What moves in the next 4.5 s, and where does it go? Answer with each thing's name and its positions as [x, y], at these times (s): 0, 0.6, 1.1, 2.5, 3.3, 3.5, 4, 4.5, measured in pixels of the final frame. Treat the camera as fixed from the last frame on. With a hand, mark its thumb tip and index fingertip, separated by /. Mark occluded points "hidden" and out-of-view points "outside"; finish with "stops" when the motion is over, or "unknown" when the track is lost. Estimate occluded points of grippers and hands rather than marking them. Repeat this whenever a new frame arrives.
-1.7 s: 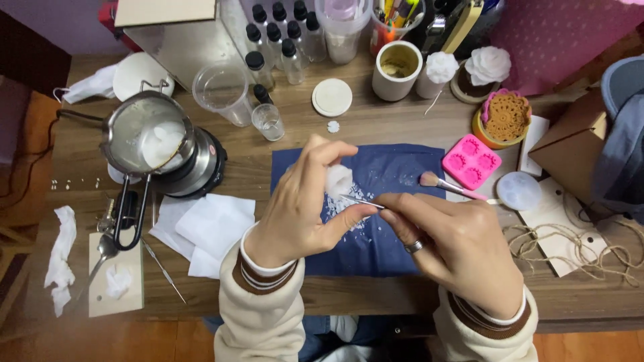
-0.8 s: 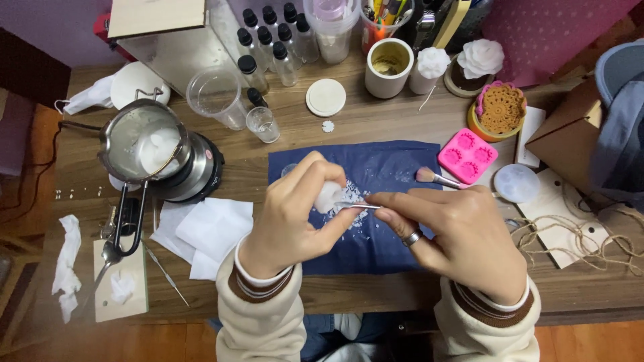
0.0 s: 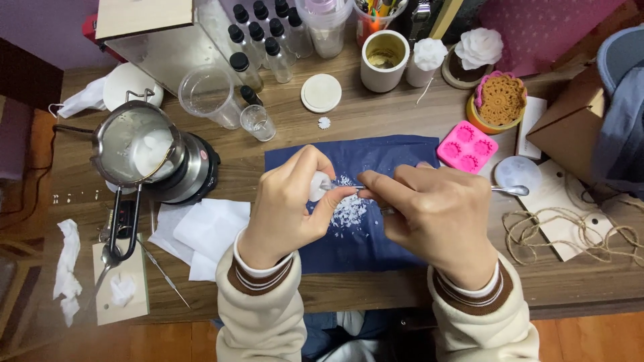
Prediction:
small white wax candle: [319, 187] [317, 194] [320, 194] [300, 189] [291, 189] [310, 189] [336, 202] [323, 206]
metal carving spatula: [428, 188] [424, 185] [420, 180] [410, 181] [432, 172] [436, 173] [426, 195] [416, 211]
left hand: [353, 185]/[326, 179] [353, 196]/[325, 195] [352, 192]/[331, 204] [300, 173]/[316, 200] [328, 178]/[333, 178] [343, 201]/[319, 154] [372, 239]/[348, 178] [369, 231]/[334, 187]
right hand: [375, 180]/[365, 175] [379, 179]/[364, 182] [375, 180]/[365, 183] [356, 177]/[355, 171] [384, 165]/[376, 159] [389, 167]/[382, 157] [382, 195]/[377, 191] [386, 217]/[360, 196]

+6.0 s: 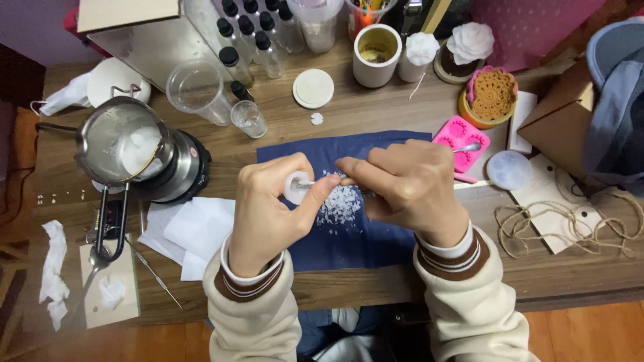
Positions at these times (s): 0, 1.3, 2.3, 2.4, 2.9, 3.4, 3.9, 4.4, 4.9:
small white wax candle: [297, 187] [320, 191] [329, 202] [326, 202] [297, 192] [334, 194] [325, 201] [319, 188] [310, 201]
metal carving spatula: [390, 167] [418, 175] [423, 170] [425, 169] [422, 171] [435, 177] [437, 199] [428, 180] [423, 178]
left hand: [336, 174]/[300, 198] [358, 187]/[328, 184] [367, 184]/[335, 199] [366, 185]/[334, 201] [344, 179]/[337, 181] [379, 209]/[362, 177] [370, 207]/[336, 192] [353, 179]/[326, 182] [352, 189]/[318, 201]
right hand: [369, 159]/[342, 165] [407, 172]/[363, 169] [405, 177]/[368, 176] [405, 173]/[369, 174] [391, 164]/[356, 156] [395, 167]/[376, 156] [396, 194]/[381, 184] [394, 170]/[370, 170] [377, 168]/[367, 171]

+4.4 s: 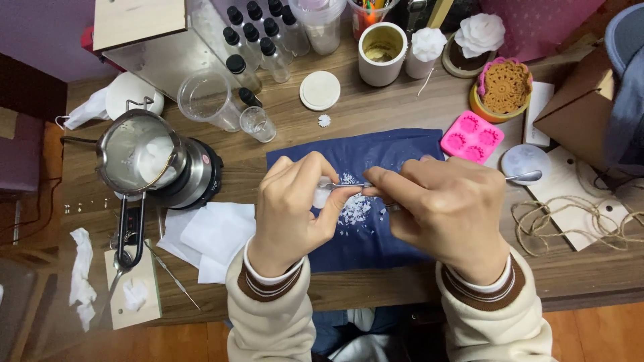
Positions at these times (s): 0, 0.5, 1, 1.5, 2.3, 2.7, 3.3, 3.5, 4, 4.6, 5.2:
small white wax candle: [322, 192] [314, 206] [284, 213] [286, 207] [318, 210] [315, 199] [305, 197] [302, 200] [306, 202] [298, 220] [280, 215]
metal carving spatula: [433, 181] [426, 179] [435, 180] [439, 180] [422, 202] [423, 187] [412, 188] [410, 189] [409, 185] [415, 182] [448, 173]
left hand: [355, 182]/[329, 187] [355, 192]/[322, 205] [338, 201]/[333, 182] [329, 185]/[330, 180] [353, 207]/[328, 202] [349, 190]/[326, 191] [338, 193]/[312, 198] [335, 197]/[308, 209] [338, 196]/[307, 215] [338, 216]/[304, 229] [324, 182]/[324, 184]
right hand: [397, 172]/[373, 172] [379, 171]/[369, 174] [387, 176]/[371, 179] [388, 179]/[381, 167] [379, 207]/[372, 201] [383, 185]/[370, 185] [370, 178]/[355, 182] [365, 179]/[352, 186] [375, 185]/[357, 189] [372, 183]/[350, 169] [410, 157]/[389, 158]

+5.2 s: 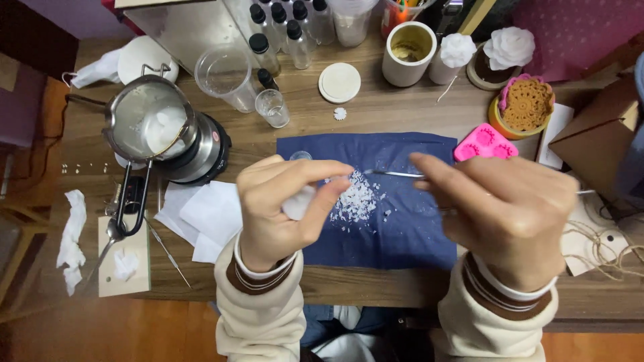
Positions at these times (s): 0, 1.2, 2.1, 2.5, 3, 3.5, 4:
small white wax candle: [298, 202] [353, 184] [346, 195] [331, 182] [304, 190] [305, 193] [345, 182]
metal carving spatula: [476, 182] [453, 212] [452, 187] [442, 181] [464, 204] [469, 193] [461, 201]
left hand: [347, 174]/[347, 176] [386, 203]/[367, 160] [381, 192]/[353, 201] [378, 181]/[350, 182] [354, 184]/[351, 182] [355, 181]/[350, 186] [375, 200]/[357, 177]
right hand: [438, 161]/[416, 159] [415, 196]/[399, 184] [406, 172]/[389, 182] [415, 164]/[386, 170] [401, 194]/[398, 187] [415, 181]/[409, 175] [438, 176]/[413, 178]

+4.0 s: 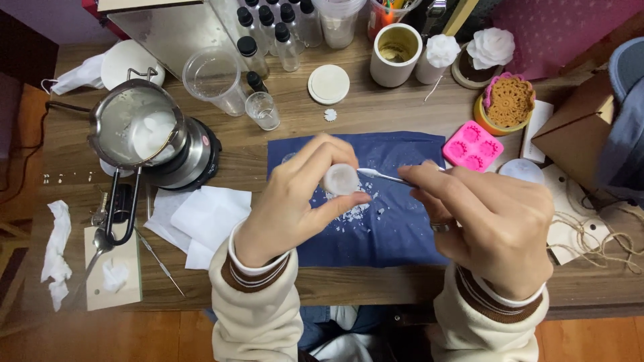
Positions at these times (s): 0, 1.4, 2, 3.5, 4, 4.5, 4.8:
small white wax candle: [340, 180] [333, 184] [340, 195] [340, 183] [353, 190] [348, 182] [343, 171]
metal carving spatula: [453, 195] [435, 216] [439, 219] [460, 195] [467, 198] [458, 187] [446, 173]
left hand: [370, 197]/[351, 175] [377, 210]/[342, 169] [378, 206]/[361, 181] [374, 186]/[357, 169] [397, 214]/[368, 176] [388, 186]/[356, 165] [380, 172]/[349, 159]
right hand: [430, 172]/[406, 174] [399, 205]/[391, 203] [416, 208]/[386, 199] [411, 180]/[393, 174] [409, 183]/[399, 180] [412, 178]/[393, 169] [417, 178]/[384, 158]

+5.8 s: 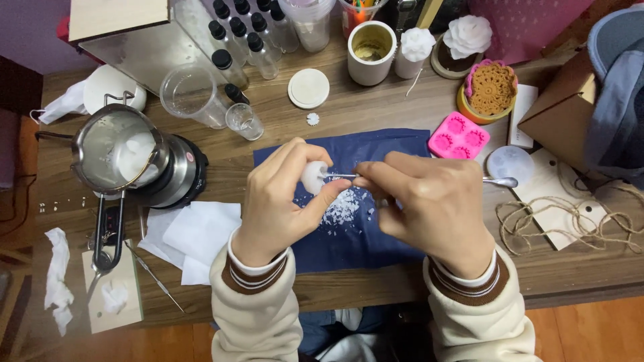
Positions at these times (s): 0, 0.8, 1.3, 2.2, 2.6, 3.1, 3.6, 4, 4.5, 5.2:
small white wax candle: [314, 177] [306, 166] [302, 171] [276, 169] [282, 200] [271, 188] [289, 189] [294, 189] [295, 186] [290, 193]
metal carving spatula: [417, 179] [401, 158] [397, 160] [400, 160] [413, 165] [414, 175] [413, 185] [407, 188] [419, 202] [399, 213]
left hand: [347, 177]/[324, 168] [340, 160]/[310, 168] [336, 164]/[310, 176] [322, 164]/[303, 178] [330, 172]/[319, 170] [315, 161]/[301, 168] [333, 180]/[302, 188] [324, 190]/[313, 183] [333, 200]/[310, 184] [326, 209]/[304, 190]
right hand: [367, 173]/[362, 171] [362, 161]/[352, 162] [360, 163]/[350, 166] [359, 156]/[337, 153] [353, 162]/[344, 152] [356, 174]/[352, 161] [348, 198]/[358, 180] [334, 191]/[348, 177] [356, 184]/[358, 184] [349, 203]/[351, 196]

